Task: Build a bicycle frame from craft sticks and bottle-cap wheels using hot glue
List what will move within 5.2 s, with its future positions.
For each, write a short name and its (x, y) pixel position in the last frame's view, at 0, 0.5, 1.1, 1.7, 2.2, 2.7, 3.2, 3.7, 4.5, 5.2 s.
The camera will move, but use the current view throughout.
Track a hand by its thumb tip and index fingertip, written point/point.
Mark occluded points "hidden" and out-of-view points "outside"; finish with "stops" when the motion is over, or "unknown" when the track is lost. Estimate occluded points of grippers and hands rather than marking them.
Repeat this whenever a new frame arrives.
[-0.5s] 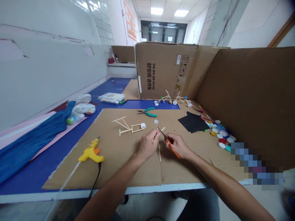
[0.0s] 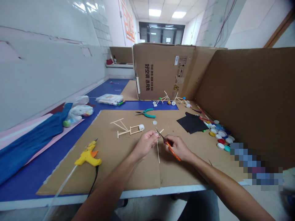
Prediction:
orange-handled scissors: (168, 145) (168, 144) (168, 145) (167, 143) (168, 144) (183, 133) (192, 137) stops
right hand: (167, 147)/(167, 147) (163, 146)/(166, 147) (166, 147)/(167, 148) (162, 146)/(165, 146) (164, 145)/(166, 146) (184, 137)/(182, 136) (169, 133)/(164, 129) (161, 135)/(160, 135) (162, 134)/(161, 135) (162, 139)/(164, 142)

